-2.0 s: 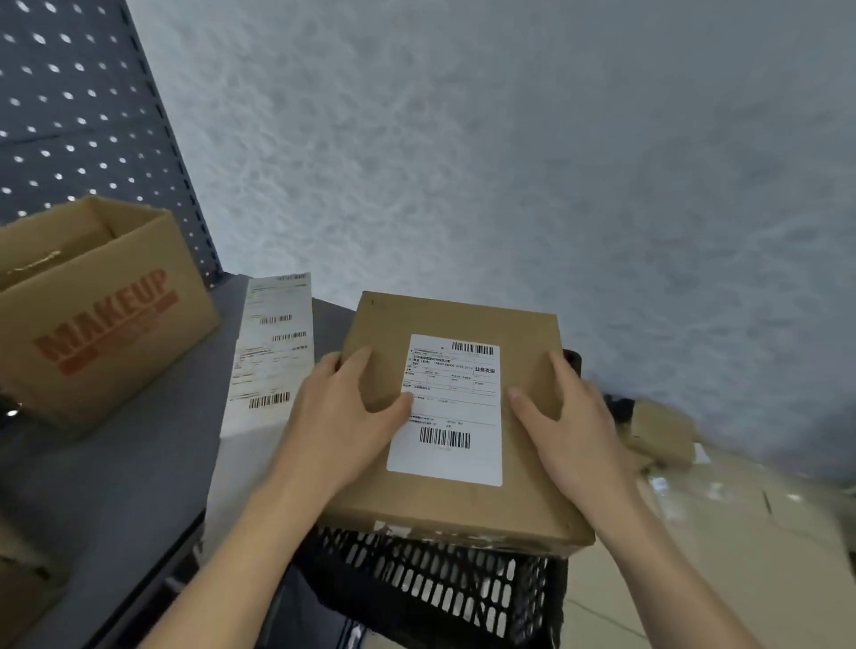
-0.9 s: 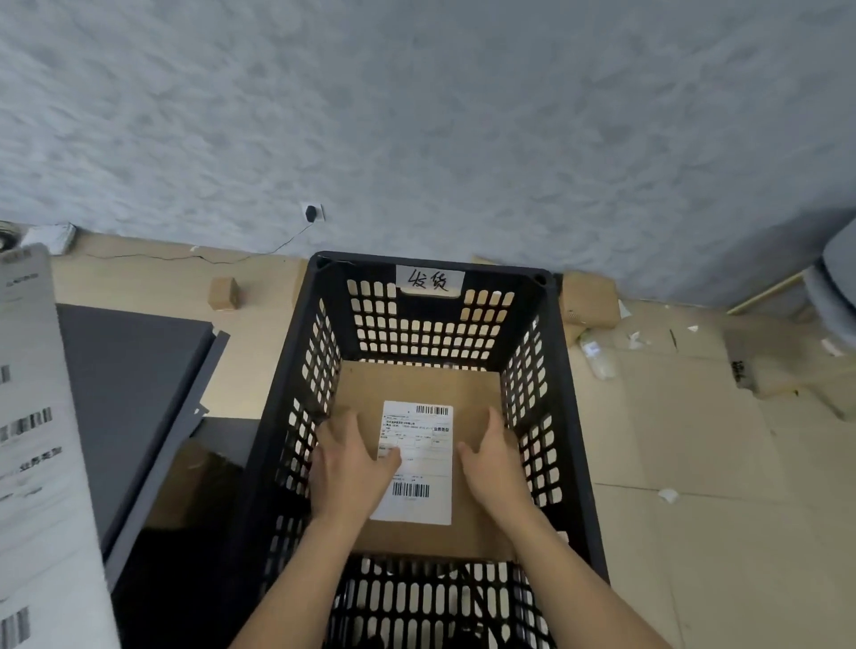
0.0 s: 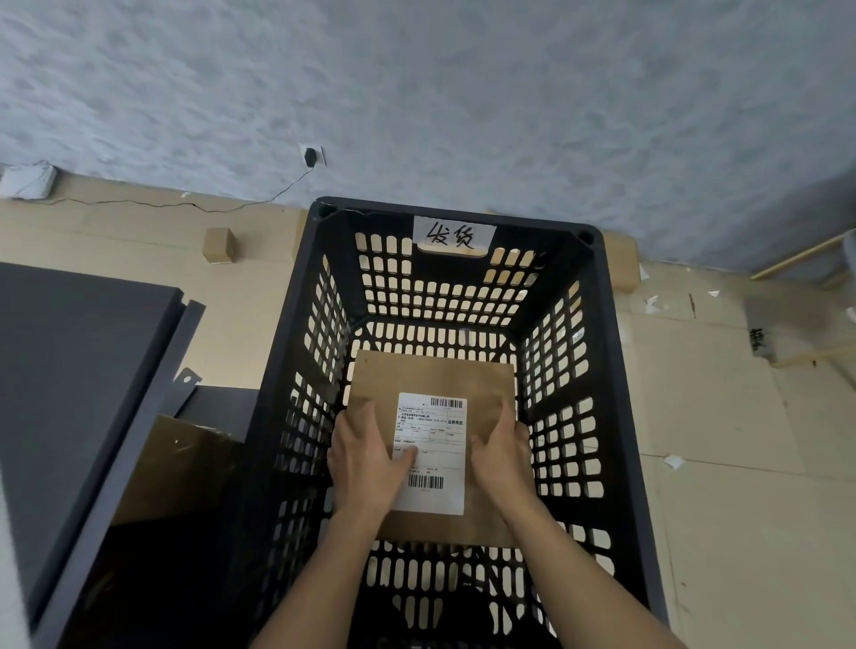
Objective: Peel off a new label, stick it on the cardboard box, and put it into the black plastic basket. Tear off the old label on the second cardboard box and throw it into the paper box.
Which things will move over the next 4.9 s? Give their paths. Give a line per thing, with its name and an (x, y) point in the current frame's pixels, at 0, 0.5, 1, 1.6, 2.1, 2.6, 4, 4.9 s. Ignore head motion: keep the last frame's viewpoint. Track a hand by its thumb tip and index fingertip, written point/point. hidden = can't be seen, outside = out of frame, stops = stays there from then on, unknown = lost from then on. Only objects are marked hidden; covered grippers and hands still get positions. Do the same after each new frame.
flat cardboard box with new shipping label: (431, 450) (429, 450) (451, 533) (451, 533) (451, 533) hidden hidden hidden
left hand: (414, 446)/(367, 403) (410, 437)/(380, 408) (432, 409)/(404, 362) unknown
right hand: (475, 434)/(509, 392) (469, 428)/(507, 391) (519, 391)/(531, 347) unknown

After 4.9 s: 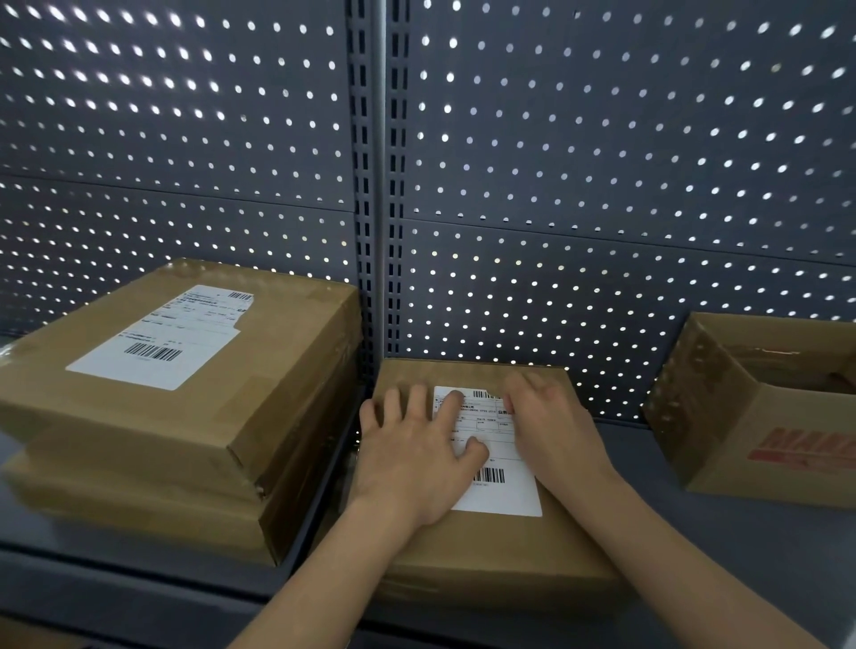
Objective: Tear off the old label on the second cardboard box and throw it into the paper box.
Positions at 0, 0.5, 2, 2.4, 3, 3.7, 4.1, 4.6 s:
right hand: (535, 426)/(516, 411) (538, 429)/(512, 413) (543, 415)/(517, 404) (538, 428)/(517, 413) (526, 415)/(511, 406) (525, 401)/(509, 396) (513, 393)/(516, 396) (536, 406)/(515, 405)

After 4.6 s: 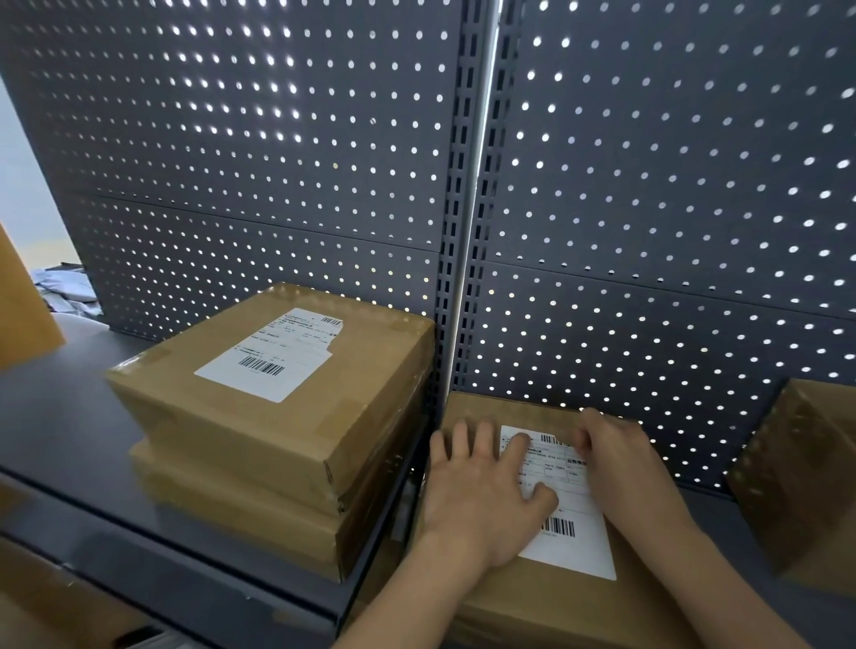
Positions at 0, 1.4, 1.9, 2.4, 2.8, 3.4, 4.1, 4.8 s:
piece of old white shipping label: (582, 518) (582, 518) (582, 518) (582, 518) (582, 518) (582, 518) (582, 518) (571, 499)
right hand: (608, 459)/(586, 455) (594, 458)/(575, 449) (583, 450)/(576, 444) (599, 495)/(569, 462) (588, 472)/(570, 457) (577, 441)/(563, 437) (559, 446)/(557, 458) (559, 451)/(557, 437)

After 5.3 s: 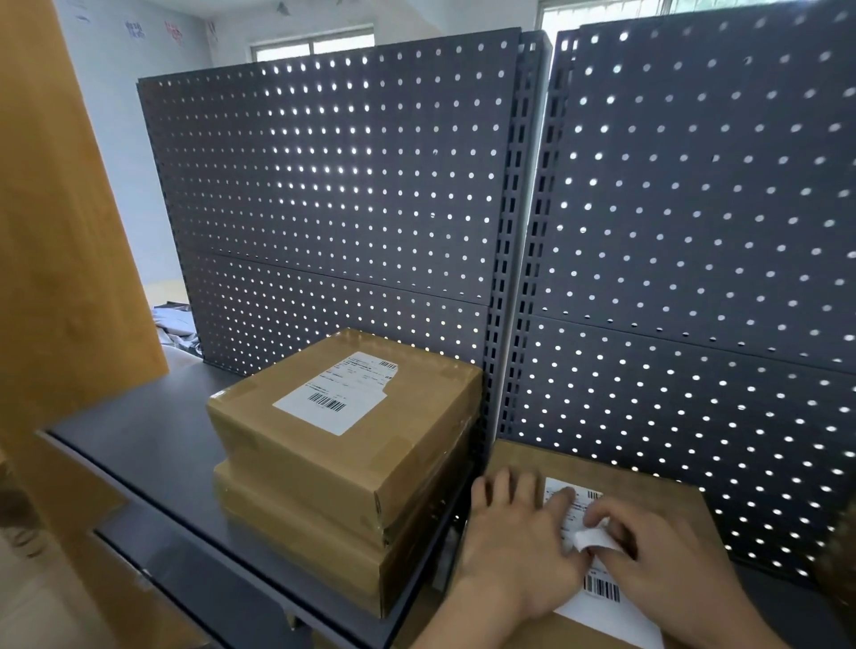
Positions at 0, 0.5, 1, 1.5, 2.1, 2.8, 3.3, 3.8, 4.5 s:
piece of old white shipping label: (597, 541) (612, 550) (629, 540) (648, 508) (667, 499) hidden hidden hidden hidden
left hand: (586, 537)/(567, 482) (593, 534)/(572, 484) (589, 535)/(570, 484) (588, 533)/(569, 484) (573, 516)/(552, 472) (574, 524)/(555, 489) stops
right hand: (591, 550)/(587, 532) (592, 552)/(571, 532) (599, 529)/(583, 527) (621, 498)/(616, 482) (643, 499)/(638, 466) (629, 503)/(628, 519) (631, 502)/(627, 516) (614, 498)/(609, 515) (629, 518)/(628, 530)

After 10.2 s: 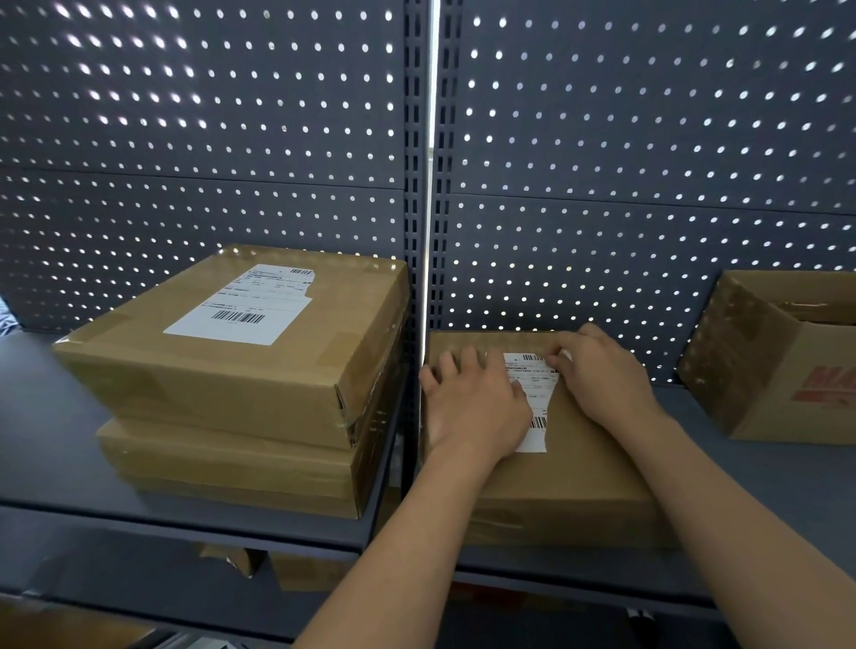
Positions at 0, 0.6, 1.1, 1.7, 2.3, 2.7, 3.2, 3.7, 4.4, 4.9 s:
piece of old white shipping label: hidden hidden (565, 356) (568, 357) (572, 357) (575, 353) (572, 364) (583, 344) (577, 369) (583, 372)
left hand: (513, 378)/(495, 362) (514, 377)/(494, 363) (513, 376)/(494, 359) (515, 378)/(495, 362) (500, 379)/(500, 357) (486, 377)/(497, 352) stops
right hand: (550, 352)/(550, 352) (559, 350)/(556, 347) (549, 352)/(553, 348) (555, 351)/(557, 348) (556, 352)/(556, 350) (559, 344)/(555, 348) (548, 360)/(548, 361) (563, 330)/(563, 357) (578, 339)/(571, 354) (583, 342)/(562, 361)

